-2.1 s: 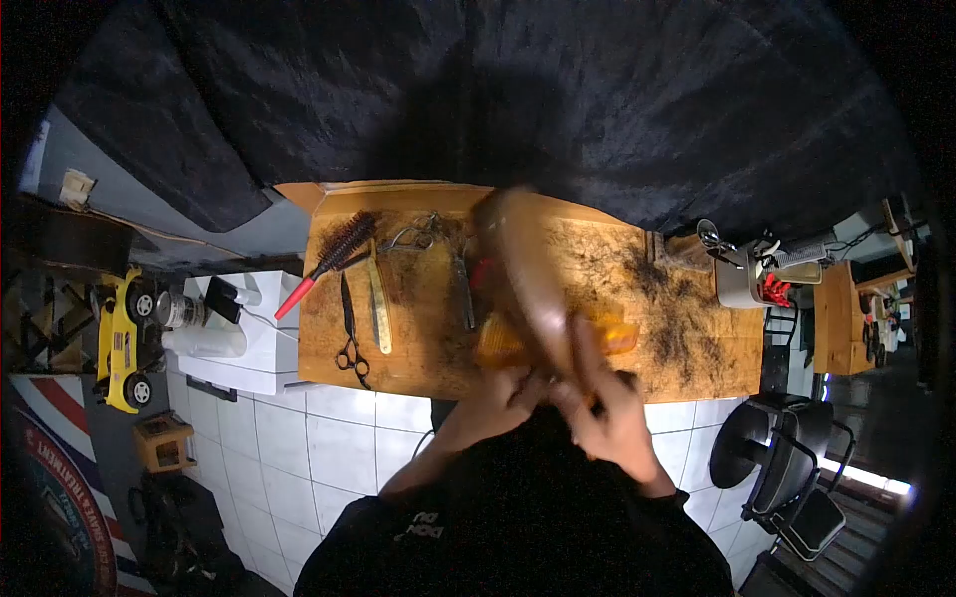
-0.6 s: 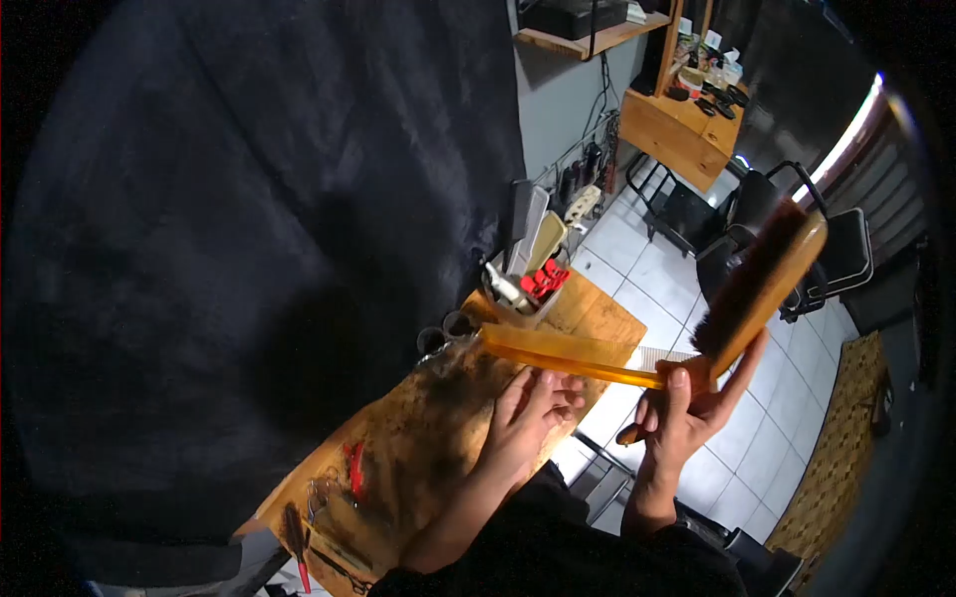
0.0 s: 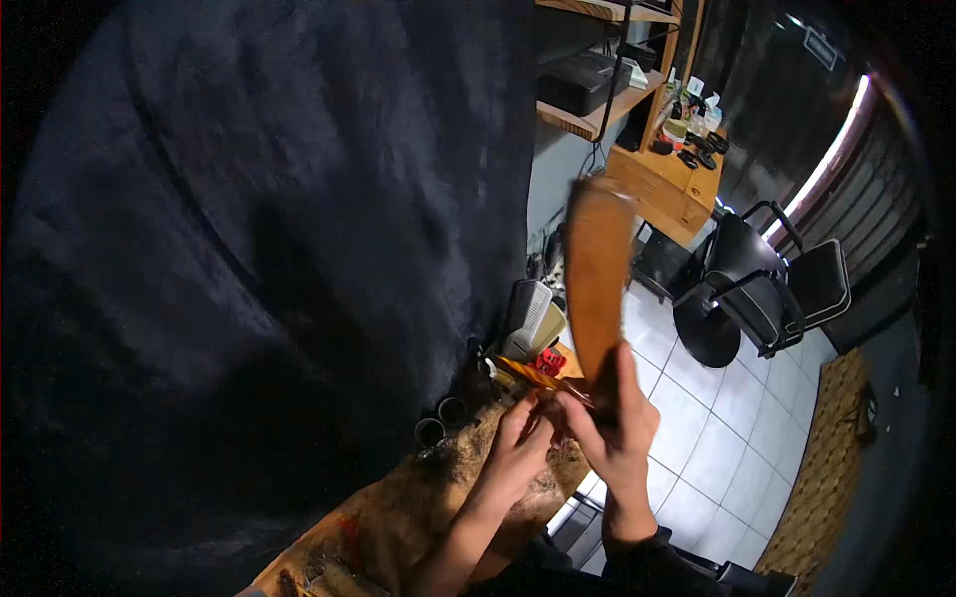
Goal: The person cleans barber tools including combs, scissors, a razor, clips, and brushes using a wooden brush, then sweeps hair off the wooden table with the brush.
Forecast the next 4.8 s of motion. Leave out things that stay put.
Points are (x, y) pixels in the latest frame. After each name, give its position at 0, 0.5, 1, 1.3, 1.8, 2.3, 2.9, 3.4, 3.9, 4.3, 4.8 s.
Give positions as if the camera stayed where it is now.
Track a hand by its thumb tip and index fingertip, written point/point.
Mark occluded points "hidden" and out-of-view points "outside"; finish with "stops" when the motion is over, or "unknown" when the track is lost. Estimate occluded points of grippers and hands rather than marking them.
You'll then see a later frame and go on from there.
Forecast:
wooden dusting brush: (600, 298) (545, 255) (544, 265) (600, 277) (578, 272) (618, 304) (409, 558) (345, 576) (348, 587) (413, 596) outside
large amber comb: (535, 376) (523, 344) (520, 349) (498, 332) (502, 320) (528, 319) stops
silver scissors: (357, 579) (357, 579) (357, 579) (357, 579) (357, 579) (357, 579) (357, 579) (356, 582) (356, 585) (386, 595) (391, 590)
left hand: (555, 402)/(565, 391) (548, 424)/(556, 416) (540, 391)/(492, 334) (524, 354)/(492, 319) (522, 350)/(496, 314) (530, 391)/(506, 363) outside/(419, 592) outside outside outside outside
right hand: (560, 403)/(610, 341) (533, 342)/(576, 269) (524, 372)/(567, 280) (580, 342)/(592, 309) (562, 325)/(551, 294) (588, 368)/(602, 342) (429, 596)/(436, 579) outside/(378, 587) outside outside outside

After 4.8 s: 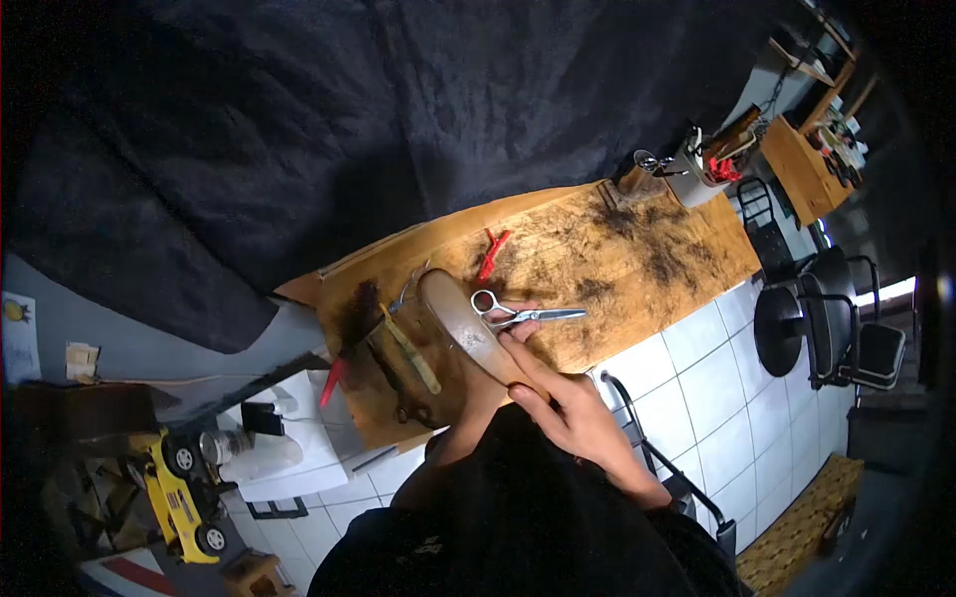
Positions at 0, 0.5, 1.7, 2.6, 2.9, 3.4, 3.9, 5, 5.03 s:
wooden dusting brush: (475, 337) (577, 295) (574, 303) (515, 387) (601, 314) (616, 308) (594, 312) (612, 240) (618, 233)
silver scissors: (521, 315) (542, 305) (545, 304) (516, 372) (521, 378) (544, 336) (550, 333) (541, 321) (537, 321)
left hand: (533, 322)/(525, 310) (546, 316)/(538, 303) (496, 319)/(510, 299) (486, 438)/(507, 429) (511, 434)/(537, 423) (535, 390)/(563, 385) (560, 339)/(564, 313) (545, 352)/(539, 301) (540, 340)/(537, 297)
right hand: (524, 391)/(520, 339) (613, 350)/(605, 295) (606, 349)/(604, 300) (567, 433)/(544, 380) (582, 381)/(597, 348) (594, 388)/(595, 331) (602, 378)/(602, 344) (628, 280)/(637, 256) (632, 275)/(639, 249)

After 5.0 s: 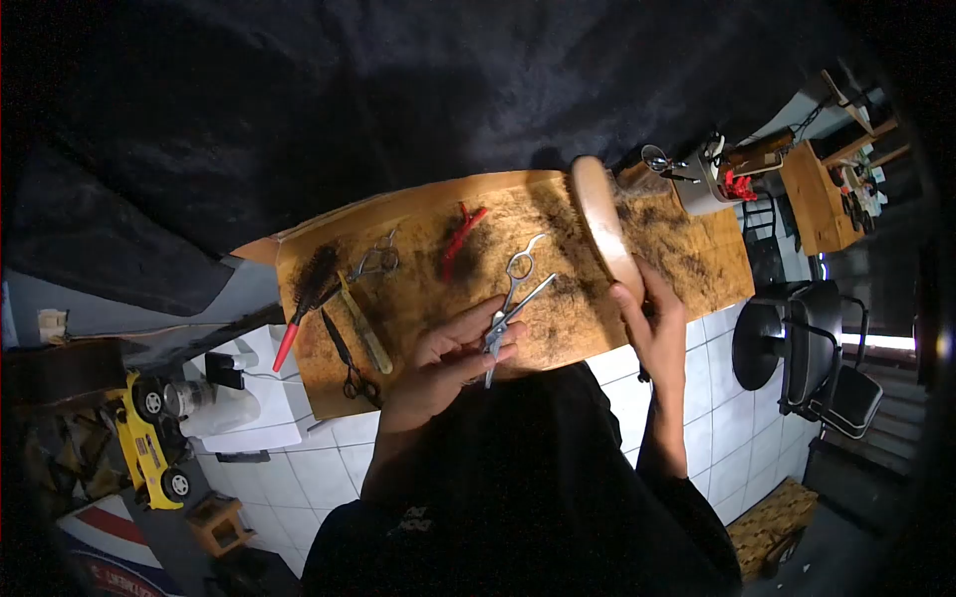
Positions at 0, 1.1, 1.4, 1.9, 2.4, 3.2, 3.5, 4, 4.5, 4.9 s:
wooden dusting brush: (606, 239) (532, 280) (485, 406) (522, 353) (552, 322) (588, 274) (653, 255) (710, 279) (729, 254) (730, 242)
silver scissors: (499, 319) (472, 280) (464, 275) (495, 280) (493, 306) (506, 315) (531, 311) (607, 326) (645, 252) (665, 137)
left hand: (495, 349)/(501, 295) (375, 255)/(469, 255) (384, 253)/(464, 244) (471, 287)/(511, 263) (463, 299)/(522, 277) (497, 312)/(524, 286) (528, 319)/(543, 292) (621, 343)/(625, 282) (667, 256)/(673, 232) (697, 131)/(701, 125)
right hand: (612, 290)/(627, 260) (562, 334)/(558, 288) (545, 424)/(512, 391) (563, 392)/(547, 338) (575, 371)/(567, 324) (605, 323)/(609, 286) (651, 305)/(642, 293) (659, 309)/(674, 291) (705, 282)/(707, 264) (710, 277)/(712, 254)

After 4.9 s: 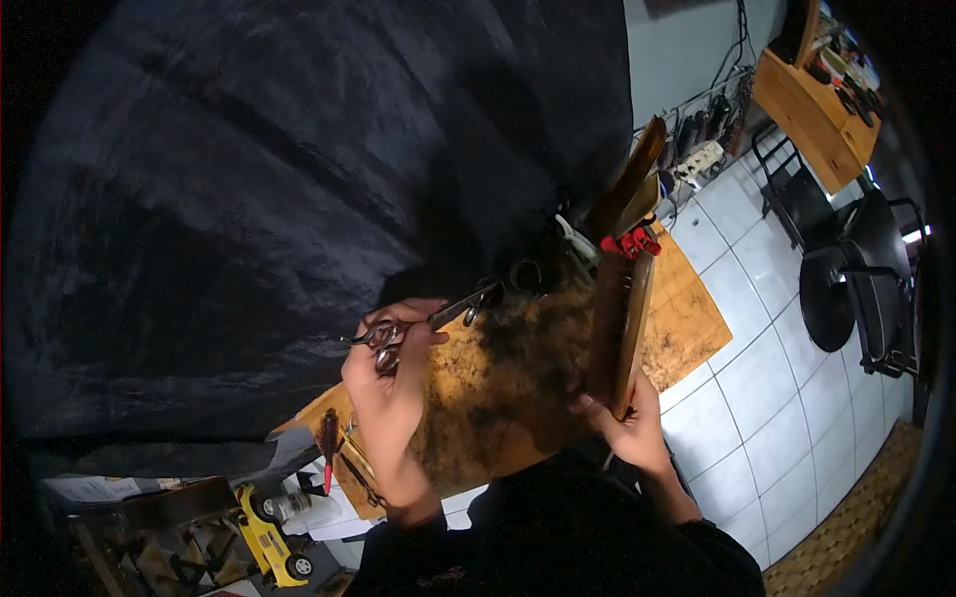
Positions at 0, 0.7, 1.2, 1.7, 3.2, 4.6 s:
wooden dusting brush: (623, 337) (601, 351) (452, 416) (421, 406) (426, 431) (468, 430)
silver scissors: (426, 322) (487, 286) (466, 301) stops
red hair clip: (398, 390) (398, 390) (398, 390) (421, 419) (413, 456) (446, 472)
left hand: (422, 324)/(423, 314) (484, 295)/(478, 283) (392, 426)/(380, 415) (389, 440)/(382, 423) (385, 468)/(410, 461) (422, 488)/(441, 466)
right hand: (585, 402)/(593, 368) (566, 414)/(578, 390) (457, 460)/(461, 446) (419, 439)/(432, 423) (432, 468)/(451, 442) (475, 473)/(500, 448)

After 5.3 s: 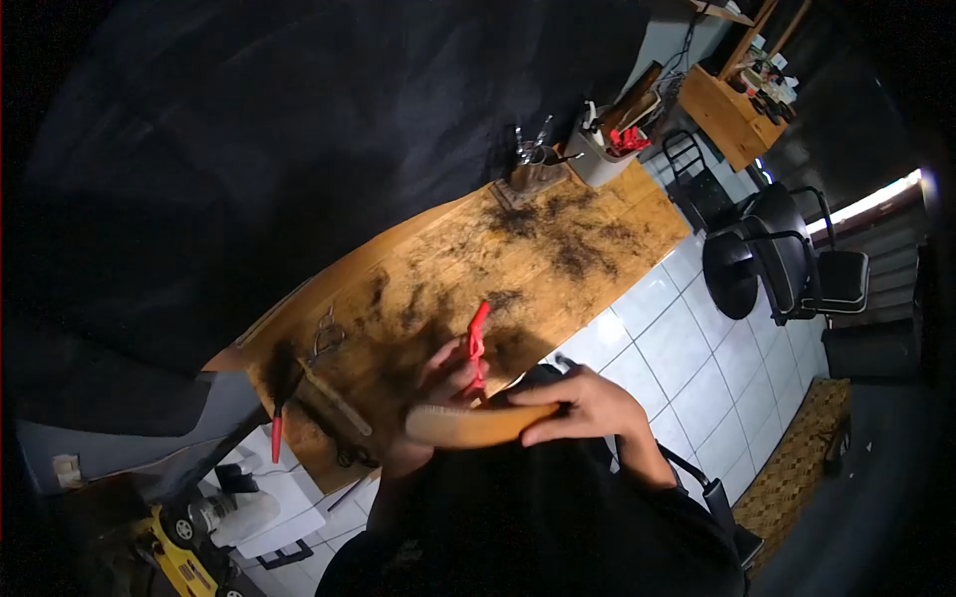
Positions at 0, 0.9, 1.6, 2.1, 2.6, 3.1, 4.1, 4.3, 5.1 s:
wooden dusting brush: (485, 427) (572, 292) (661, 221) (666, 202) (648, 206) (636, 216) (358, 377) (364, 370) (453, 299)
red hair clip: (476, 348) (504, 324) (585, 216) (613, 119) (591, 104) (600, 109) stops
cream-handled straight razor: (335, 400) (335, 400) (335, 400) (335, 400) (335, 400) (335, 400) (335, 400) (320, 387) (395, 369)
left hand: (469, 366)/(475, 340) (509, 336)/(502, 317) (602, 215)/(587, 181) (629, 107)/(628, 77) (613, 100)/(615, 91) (610, 153)/(615, 137) (367, 418)/(338, 414) (371, 421)/(351, 416) (379, 402)/(367, 382)
right hand: (531, 441)/(516, 400) (592, 337)/(596, 305) (669, 254)/(663, 242) (673, 231)/(668, 221) (660, 237)/(655, 225) (646, 255)/(642, 236) (380, 419)/(397, 404) (383, 412)/(395, 402) (434, 341)/(435, 333)

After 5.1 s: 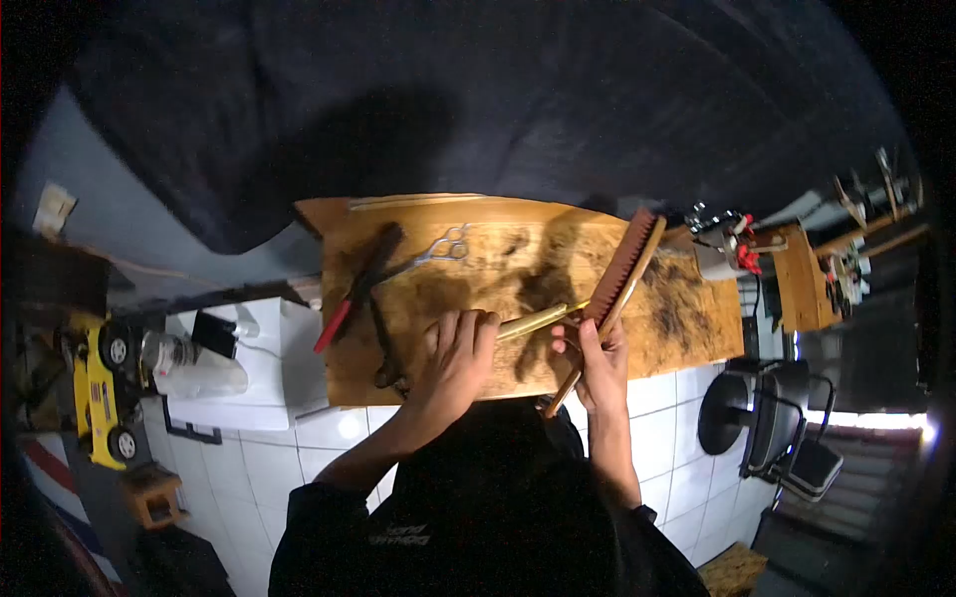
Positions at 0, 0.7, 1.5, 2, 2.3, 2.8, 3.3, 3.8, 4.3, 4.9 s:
wooden dusting brush: (617, 294) (673, 351) (611, 376) (624, 350) (662, 312) (664, 303) (656, 300) (670, 296) (670, 289) (623, 323)
cream-handled straight razor: (530, 321) (581, 326) (590, 331) (585, 330) (584, 326) (598, 325) (594, 322) (604, 328) (623, 349) (606, 310)
left hand: (482, 343)/(489, 318) (580, 335)/(588, 308) (580, 319)/(590, 339) (576, 329)/(579, 321) (582, 327)/(584, 320) (581, 362)/(592, 320) (570, 357)/(578, 332) (582, 344)/(594, 338) (590, 352)/(593, 352) (574, 322)/(582, 311)
right hand: (581, 318)/(580, 312) (630, 356)/(632, 353) (628, 411)/(635, 378) (636, 392)/(648, 363) (664, 353)/(678, 345) (662, 348)/(679, 339) (662, 342)/(677, 328) (670, 336)/(680, 326) (650, 329)/(669, 319) (638, 365)/(654, 340)

